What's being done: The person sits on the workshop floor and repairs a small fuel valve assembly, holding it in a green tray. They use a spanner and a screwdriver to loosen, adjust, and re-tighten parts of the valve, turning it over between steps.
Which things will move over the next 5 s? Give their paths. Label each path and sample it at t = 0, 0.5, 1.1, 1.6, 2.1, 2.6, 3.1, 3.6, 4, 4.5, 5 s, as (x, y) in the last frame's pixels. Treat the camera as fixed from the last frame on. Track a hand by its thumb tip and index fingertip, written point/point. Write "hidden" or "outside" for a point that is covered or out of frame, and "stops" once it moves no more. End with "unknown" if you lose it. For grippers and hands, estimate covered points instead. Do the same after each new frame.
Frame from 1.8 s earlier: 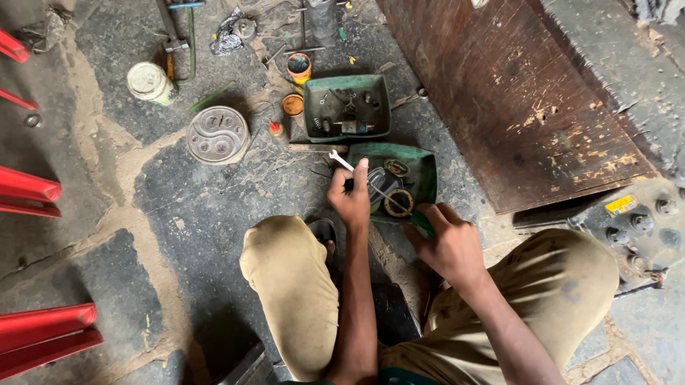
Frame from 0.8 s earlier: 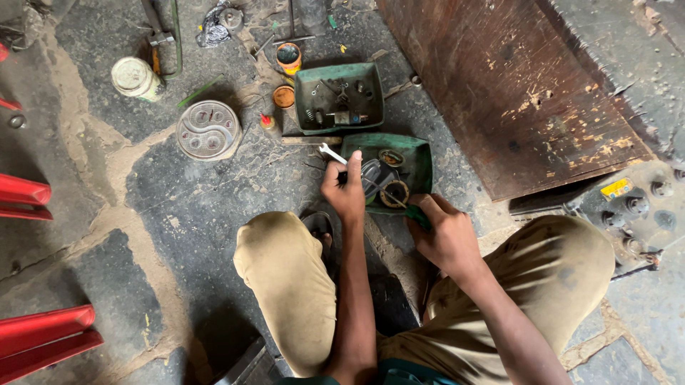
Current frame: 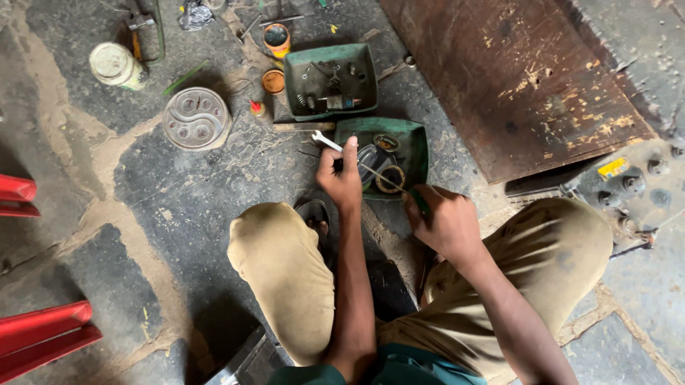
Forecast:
small silver open-end spanner: (329, 142) (327, 143) (344, 136) (348, 131) (352, 131) (348, 136) (345, 138) (326, 146) (341, 60) (334, 107) (341, 102)
green-handled screwdriver: (408, 192) (408, 193) (419, 190) (417, 180) (420, 183) (418, 184) (415, 188) (405, 195) (435, 145) (430, 171) (433, 166)
grey fuel valve assembly: (368, 163) (369, 164) (389, 162) (390, 155) (392, 155) (387, 157) (385, 162) (369, 168) (392, 97) (382, 130) (389, 128)
left hand: (352, 142)/(349, 158) (352, 143)/(352, 159) (366, 136)/(368, 149) (368, 134)/(369, 141) (375, 132)/(375, 138) (374, 136)/(372, 141) (371, 140)/(368, 151) (350, 149)/(349, 155) (374, 70)/(370, 78) (359, 117)/(360, 110) (363, 110)/(367, 112)
right hand: (405, 201)/(415, 187) (405, 205)/(417, 187) (417, 202)/(428, 185) (430, 191)/(427, 174) (423, 189)/(431, 179) (418, 192)/(427, 182) (413, 199)/(423, 188) (403, 205)/(413, 191) (445, 164)/(446, 147) (434, 186)/(436, 171) (443, 181)/(436, 168)

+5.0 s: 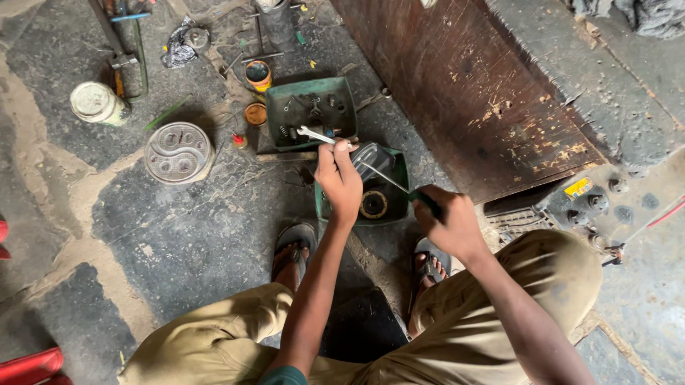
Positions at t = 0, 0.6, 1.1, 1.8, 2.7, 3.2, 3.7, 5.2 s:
right hand: (421, 208)/(414, 196) (412, 211)/(412, 204) (414, 208)/(418, 202) stops

